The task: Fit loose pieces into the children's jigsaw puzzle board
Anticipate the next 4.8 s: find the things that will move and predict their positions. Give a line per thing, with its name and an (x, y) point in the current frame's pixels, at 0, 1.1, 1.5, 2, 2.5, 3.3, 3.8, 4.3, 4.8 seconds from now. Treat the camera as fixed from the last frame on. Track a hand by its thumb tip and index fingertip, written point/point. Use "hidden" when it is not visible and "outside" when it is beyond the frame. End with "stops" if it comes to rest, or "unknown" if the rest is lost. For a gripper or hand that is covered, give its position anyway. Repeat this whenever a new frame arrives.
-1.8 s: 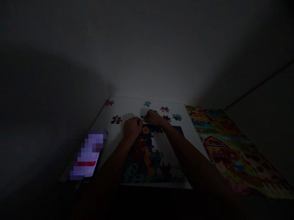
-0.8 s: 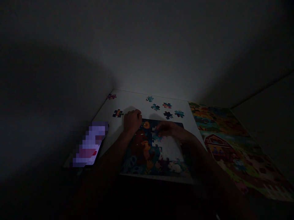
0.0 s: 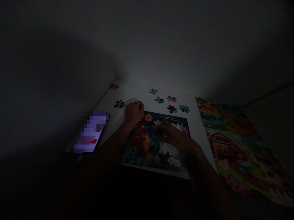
dark blue puzzle piece: (158, 130) (159, 131) (160, 131) (160, 134) (160, 133) (163, 108) (147, 106) stops
light turquoise puzzle piece: (153, 91) (153, 91) (153, 91) (153, 91) (153, 91) (153, 91) (153, 90) (159, 95) (160, 129)
left hand: (141, 107)/(143, 107) (141, 106)/(143, 107) (141, 106)/(143, 107) (141, 107)/(143, 107) (141, 107)/(143, 107) (144, 110)/(148, 110) (145, 114)/(146, 115) (147, 116)/(147, 116) (148, 129)/(151, 128)
right hand: (158, 139)/(155, 132) (157, 134)/(154, 130) (157, 136)/(155, 132) (159, 140)/(155, 137) (161, 136)/(156, 135) (161, 112)/(160, 107) (151, 92)/(152, 91) (156, 98)/(157, 96) (160, 134)/(162, 129)

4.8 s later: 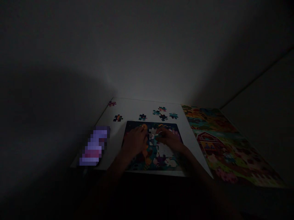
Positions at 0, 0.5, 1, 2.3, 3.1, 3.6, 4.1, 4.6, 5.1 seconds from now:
light turquoise puzzle piece: (155, 134) (155, 136) (158, 129) (143, 110) stops
pink and teal puzzle piece: (162, 109) (162, 109) (162, 109) (164, 109) (163, 112) (153, 136) (154, 140) (156, 135) (156, 132)
left hand: (146, 136)/(148, 135) (153, 158)/(157, 153) (153, 157)/(157, 152) (153, 158)/(156, 152) (155, 158)/(156, 154) stops
right hand: (156, 139)/(157, 134) (155, 139)/(158, 136) (161, 130)/(163, 128) (163, 112)/(166, 108) (164, 115)/(165, 110) (157, 139)/(153, 135) (158, 141)/(156, 137) (159, 137)/(156, 128) (158, 132)/(160, 128)

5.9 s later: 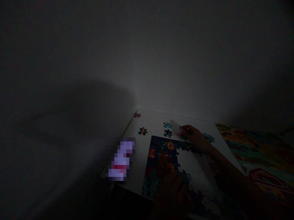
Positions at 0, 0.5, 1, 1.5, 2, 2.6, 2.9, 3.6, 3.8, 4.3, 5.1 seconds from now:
pink and teal puzzle piece: (181, 131) (179, 122) stops
magenta puzzle piece: (137, 115) (137, 115) (140, 117) (209, 140) (220, 144) (218, 146) (218, 144) hidden hidden hidden (221, 150)
right hand: (180, 131)/(180, 129) (155, 119)/(154, 117) (140, 119)/(142, 116) (210, 137)/(209, 136) (225, 141)/(223, 139) (221, 147)/(219, 144) (218, 143)/(215, 140) (206, 144)/(204, 142) (207, 144)/(204, 142) (209, 145)/(206, 140) (143, 136)/(147, 129)

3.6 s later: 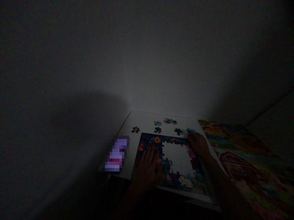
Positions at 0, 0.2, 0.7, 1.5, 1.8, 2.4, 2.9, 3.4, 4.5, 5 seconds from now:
dark puzzle piece with orange patch: (136, 130) (136, 130) (136, 130) (136, 130) (138, 126) (168, 149) stops
left hand: (161, 165)/(159, 152) (162, 165)/(158, 152) (163, 166)/(159, 151) (162, 166)/(158, 151) (161, 165)/(158, 151) (164, 166)/(158, 151) (164, 166)/(158, 151) (164, 167)/(159, 151) (163, 167)/(163, 157) (163, 169)/(166, 162)
right hand: (189, 136)/(188, 135) (189, 136)/(188, 135) (191, 136)/(189, 133) (136, 134)/(139, 128) (139, 130)/(141, 126) (168, 153)/(164, 147) (169, 153)/(163, 147) (168, 154)/(163, 147) (168, 155)/(164, 147) (169, 149)/(165, 148)

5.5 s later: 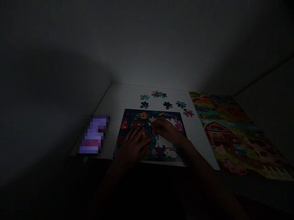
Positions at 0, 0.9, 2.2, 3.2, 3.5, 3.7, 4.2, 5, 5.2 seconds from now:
dark blue puzzle piece: (145, 105) (145, 105) (145, 105) (145, 105) (143, 105) (146, 101) (153, 120) (158, 118) (156, 117)
dark puzzle piece with orange patch: (154, 129) (155, 126) (166, 112) (129, 102) stops
right hand: (153, 128)/(150, 126) (154, 129)/(153, 125) (169, 111)/(169, 108) (143, 101)/(142, 99) (144, 109)/(146, 105) (146, 105)/(148, 102) (153, 120)/(150, 118) (157, 116)/(159, 114) (156, 116)/(157, 113)

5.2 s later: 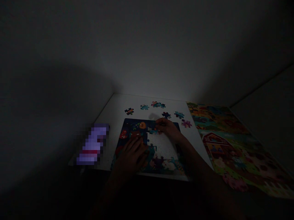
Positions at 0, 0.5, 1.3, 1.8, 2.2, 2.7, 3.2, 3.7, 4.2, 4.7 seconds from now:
dark blue puzzle piece: (155, 128) (153, 131) (152, 130) (151, 133) (153, 135) (151, 136) (151, 135) (151, 134) (158, 121) (157, 115)
right hand: (155, 127)/(156, 124) (154, 129)/(152, 127) (150, 135)/(149, 127) (152, 136)/(151, 130) (153, 136)/(152, 134) (152, 138)/(149, 137) (152, 139)/(149, 137) (152, 139)/(149, 136) (158, 121)/(158, 118) (169, 117)/(167, 111)

